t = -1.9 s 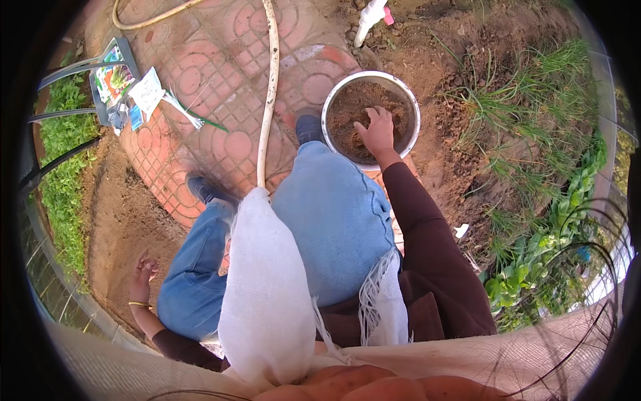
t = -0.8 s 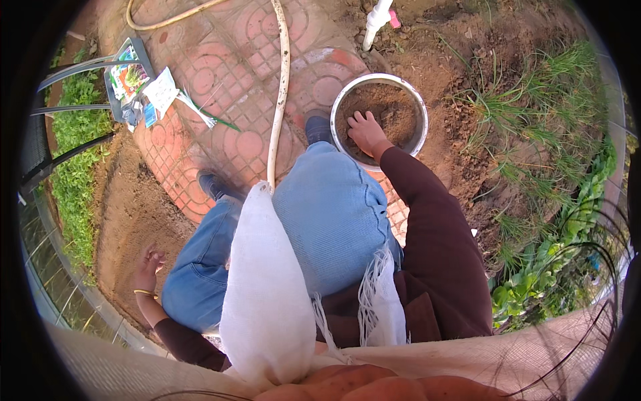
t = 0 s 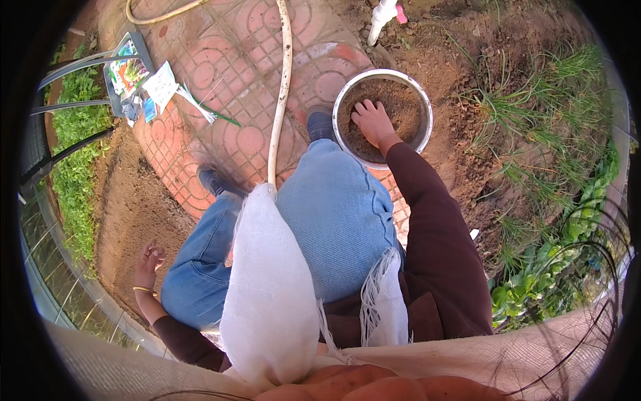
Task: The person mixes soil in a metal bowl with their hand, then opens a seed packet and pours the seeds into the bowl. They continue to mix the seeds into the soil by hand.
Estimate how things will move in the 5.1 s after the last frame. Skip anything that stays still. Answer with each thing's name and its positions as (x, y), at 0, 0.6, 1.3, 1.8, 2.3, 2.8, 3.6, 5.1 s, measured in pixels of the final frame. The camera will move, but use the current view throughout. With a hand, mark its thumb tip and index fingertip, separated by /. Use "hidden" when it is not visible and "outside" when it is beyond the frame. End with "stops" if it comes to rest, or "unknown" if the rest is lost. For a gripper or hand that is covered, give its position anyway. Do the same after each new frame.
right hand: (363, 124)/(356, 117) (361, 139)/(359, 118) (368, 117)/(393, 107) (369, 135)/(371, 130) (380, 130)/(386, 133) (368, 135)/(376, 133) (363, 129)/(368, 129) (361, 120)/(375, 109)

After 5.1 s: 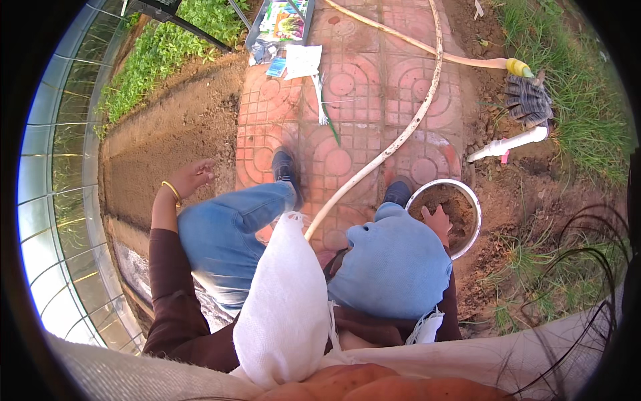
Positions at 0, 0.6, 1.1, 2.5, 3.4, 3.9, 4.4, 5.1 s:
metal bowl of soil: (443, 219) (443, 219) (443, 215) (463, 228) (442, 230) stops
left hand: (211, 177)/(214, 164) (217, 175)/(221, 162) (213, 172)/(216, 162) (210, 167)/(216, 159) (195, 179)/(199, 174) stops
right hand: (424, 210)/(438, 209) (429, 208)/(436, 210) (435, 245)/(432, 243) (443, 256)/(445, 251) (420, 260)/(412, 259) (437, 241)/(441, 239) (448, 241)/(450, 244) (451, 236)/(451, 239)

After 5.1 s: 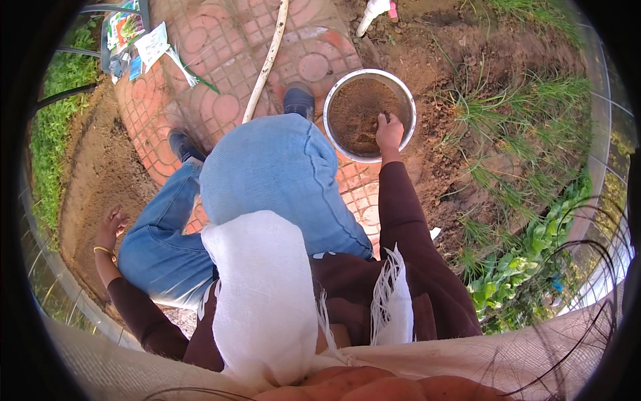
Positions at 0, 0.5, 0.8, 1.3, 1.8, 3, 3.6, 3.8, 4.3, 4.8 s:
right hand: (379, 116)/(381, 118) (388, 109)/(391, 111) (379, 91)/(384, 86) (377, 105)/(383, 109) (355, 96)/(362, 92) (375, 122)/(382, 120) (346, 128)/(344, 123) (368, 118)/(369, 110) (351, 143)/(355, 123) (368, 107)/(371, 101)

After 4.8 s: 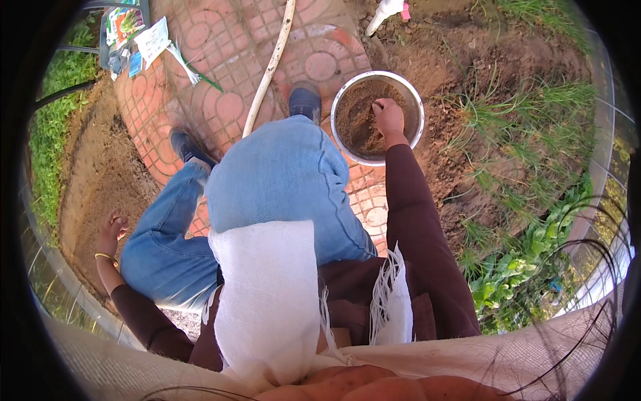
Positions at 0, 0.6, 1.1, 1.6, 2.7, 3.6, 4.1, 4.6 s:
metal bowl of soil: (377, 118) (377, 118) (377, 118) (377, 118) (377, 118) (379, 106) (398, 59) hidden
left hand: (119, 218)/(120, 209) (118, 217)/(119, 207) (118, 217)/(119, 206) (117, 215)/(119, 205) (117, 216)/(118, 206) (130, 205)/(130, 196) (127, 208)/(119, 193) (125, 223)/(114, 205)
right hand: (374, 108)/(378, 102) (372, 135)/(373, 123) (388, 114)/(400, 126) (377, 130)/(389, 138) (353, 135)/(364, 125) (384, 141)/(381, 138) (408, 103)/(401, 92) outside

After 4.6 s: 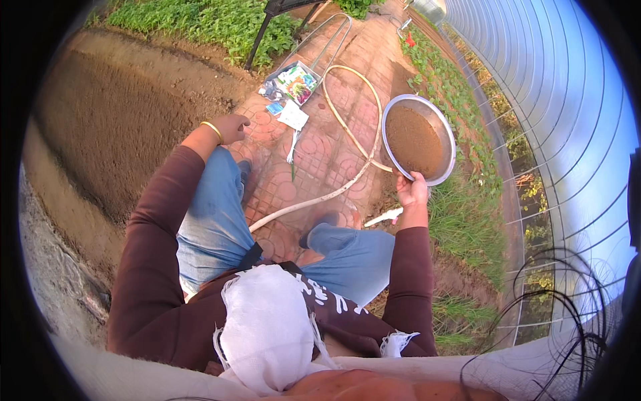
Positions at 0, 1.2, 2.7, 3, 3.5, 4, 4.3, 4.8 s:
metal bowl of soil: (418, 140) (281, 196) (287, 194) stops
orange lettuce seed packet: (298, 87) (298, 87) (298, 87) (301, 92) (298, 83) (318, 122) (321, 124) (320, 137)
left hand: (246, 136)/(250, 124) (229, 144)/(233, 135) (271, 98)/(271, 92) (288, 94)/(281, 88) (287, 86)/(285, 89) (304, 124)/(305, 124) (314, 129)/(312, 128) (299, 140)/(298, 142)
right hand: (412, 173)/(407, 169) (311, 203)/(313, 203) (312, 165)/(315, 164) (318, 154)/(318, 153) (322, 154)/(320, 153) (324, 129)/(323, 128) (328, 134)/(327, 129) (338, 141)/(335, 137)

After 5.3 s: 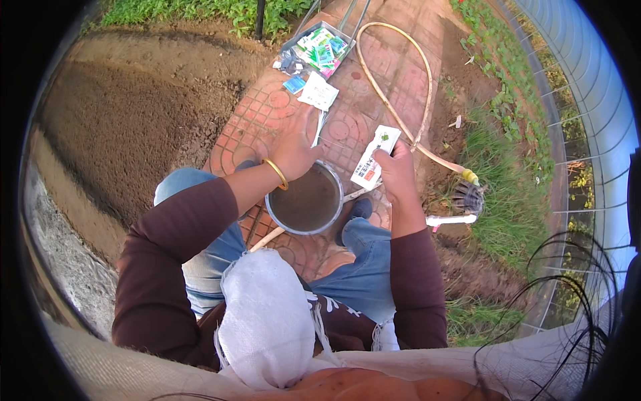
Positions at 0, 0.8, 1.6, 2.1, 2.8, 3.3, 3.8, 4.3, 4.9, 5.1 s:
orange lettuce seed packet: (376, 158) (352, 138) (354, 153) (350, 149) (342, 154) (353, 153) (342, 119) (358, 134) (336, 158) (328, 155)
left hand: (327, 148)/(315, 114) (344, 156)/(348, 153) (339, 162)/(338, 162) (326, 157)/(325, 158) (318, 140)/(326, 129) (320, 135)/(322, 122) (306, 120)/(313, 111) (314, 116)/(318, 108) (316, 150)/(322, 137) (317, 144)/(320, 135)
right hand: (374, 152)/(372, 138) (350, 138)/(347, 140) (346, 153)/(337, 153) (345, 159)/(338, 152) (318, 195)/(316, 186) (309, 199)/(309, 181) (374, 151)/(369, 152) (353, 155)/(353, 144) (354, 163)/(355, 149) (363, 153)/(354, 145)

